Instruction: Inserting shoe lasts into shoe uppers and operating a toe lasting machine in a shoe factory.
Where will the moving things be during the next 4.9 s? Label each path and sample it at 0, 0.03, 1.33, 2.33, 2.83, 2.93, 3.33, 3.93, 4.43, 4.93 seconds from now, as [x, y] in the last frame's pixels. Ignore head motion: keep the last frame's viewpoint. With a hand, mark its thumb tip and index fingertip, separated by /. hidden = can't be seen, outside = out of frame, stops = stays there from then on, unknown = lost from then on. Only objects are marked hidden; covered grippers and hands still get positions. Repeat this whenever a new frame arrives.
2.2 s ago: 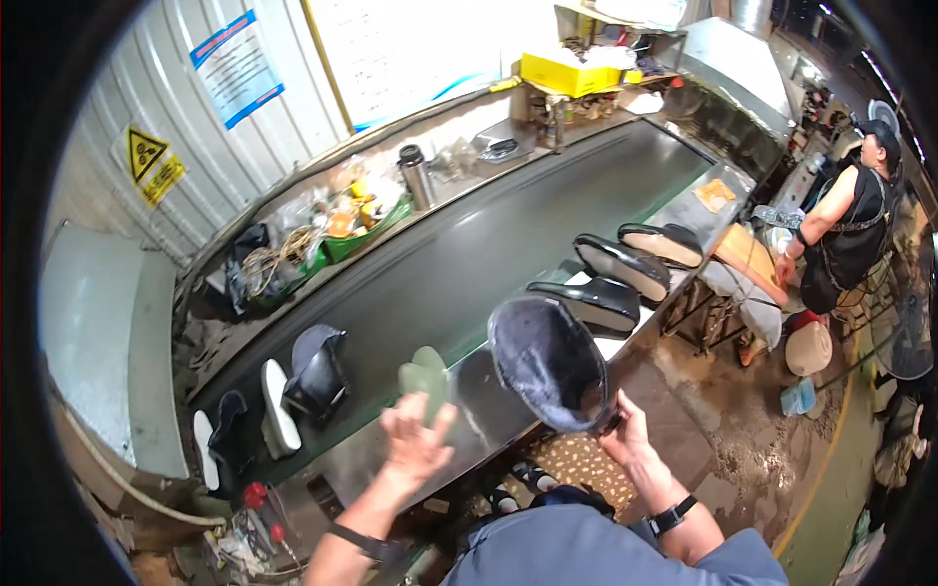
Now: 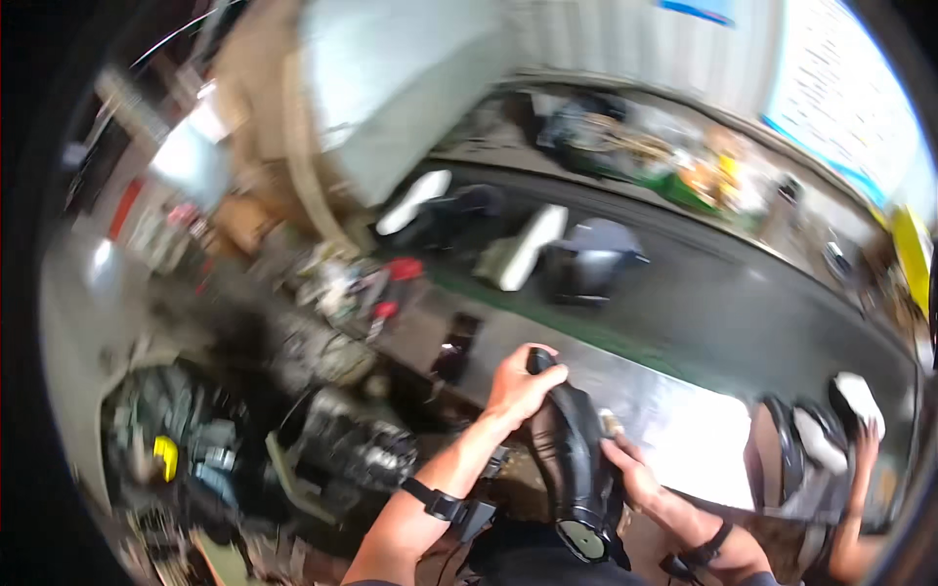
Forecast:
black leather shoe upper: [569, 447] [552, 451] [222, 515] [226, 517] [221, 520] [220, 517] [219, 519] [223, 519] [242, 508] [228, 500]
green plastic shoe last: [582, 539] [570, 542] [228, 568] [231, 554] [226, 555] [227, 553] [222, 554] [230, 555] [251, 553] [229, 545]
left hand: [561, 370]/[551, 355] [539, 373]/[529, 360] [243, 540]/[252, 529] [348, 577]/[351, 578] [345, 578]/[351, 579] [347, 577]/[352, 579] [335, 573]/[341, 579] outside [295, 571]/[292, 567] [233, 521]/[245, 510]
right hand: [606, 442]/[615, 426] [590, 445]/[601, 424] [246, 508]/[245, 491] [239, 506]/[251, 507] [233, 509]/[248, 512] [234, 508]/[248, 510] [234, 515]/[245, 513] [241, 511]/[248, 513] [264, 506]/[263, 497] [251, 486]/[253, 476]

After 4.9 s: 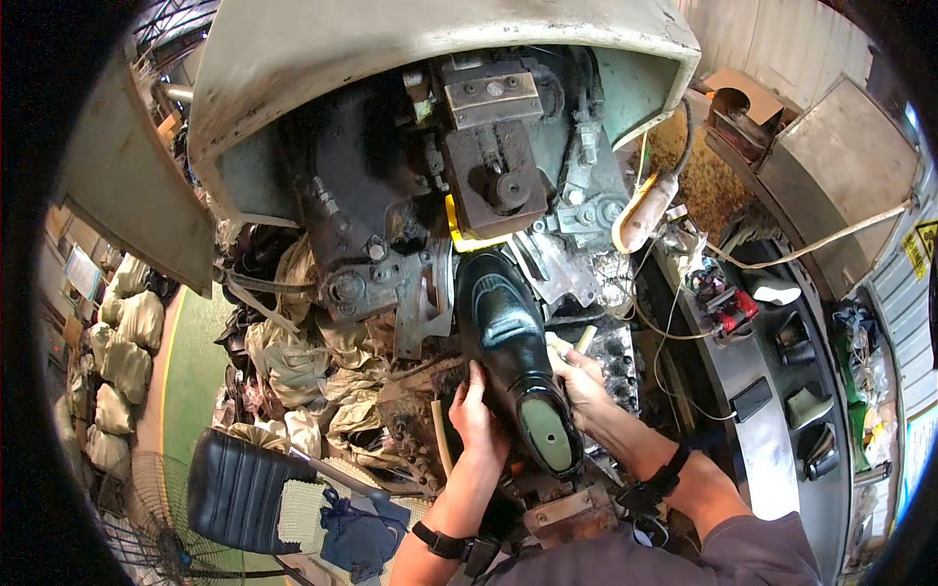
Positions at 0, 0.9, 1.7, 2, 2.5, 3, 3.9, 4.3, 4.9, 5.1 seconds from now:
black leather shoe on last: [495, 470] [495, 470] [495, 470] [495, 470] [495, 470] [505, 451] [417, 560] [669, 508] [788, 527] [806, 517]
left hand: [466, 365]/[487, 363] [466, 361]/[484, 354] [412, 438]/[406, 433] [442, 498]/[438, 493] [433, 476]/[430, 470] [505, 453]/[488, 433] [296, 530]/[273, 485] [615, 460]/[598, 401] [852, 433]/[827, 478] [853, 429]/[829, 451]
right hand: [547, 352]/[544, 340] [545, 337]/[541, 332] [616, 370]/[630, 360] [639, 427]/[645, 427] [644, 422]/[652, 417] [656, 427]/[664, 419] [579, 542]/[572, 481] [716, 554]/[719, 493] [776, 545]/[770, 532] [801, 542]/[790, 529]

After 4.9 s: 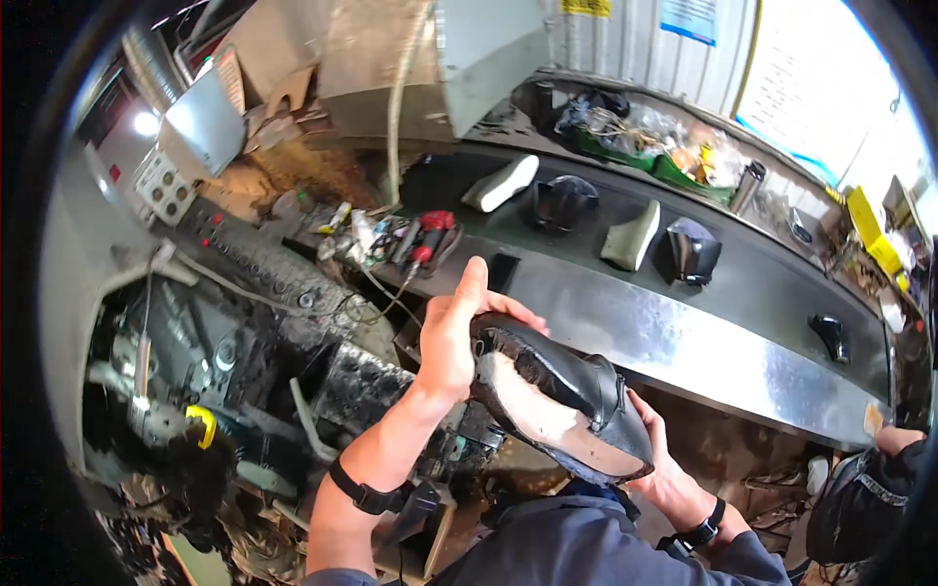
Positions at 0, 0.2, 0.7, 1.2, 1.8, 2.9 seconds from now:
black leather shoe on last: [560, 398] [612, 352] [656, 345] [675, 335] [660, 337] [827, 311]
left hand: [472, 260]/[527, 321] [544, 227]/[560, 269] [665, 256]/[659, 243] [698, 253]/[677, 226] [615, 260]/[614, 262] [305, 428]/[292, 417]
right hand: [629, 392]/[597, 391] [678, 353]/[647, 353] [682, 355]/[659, 349] [680, 426]/[743, 372] [707, 364]/[724, 341] [633, 327]/[637, 302]

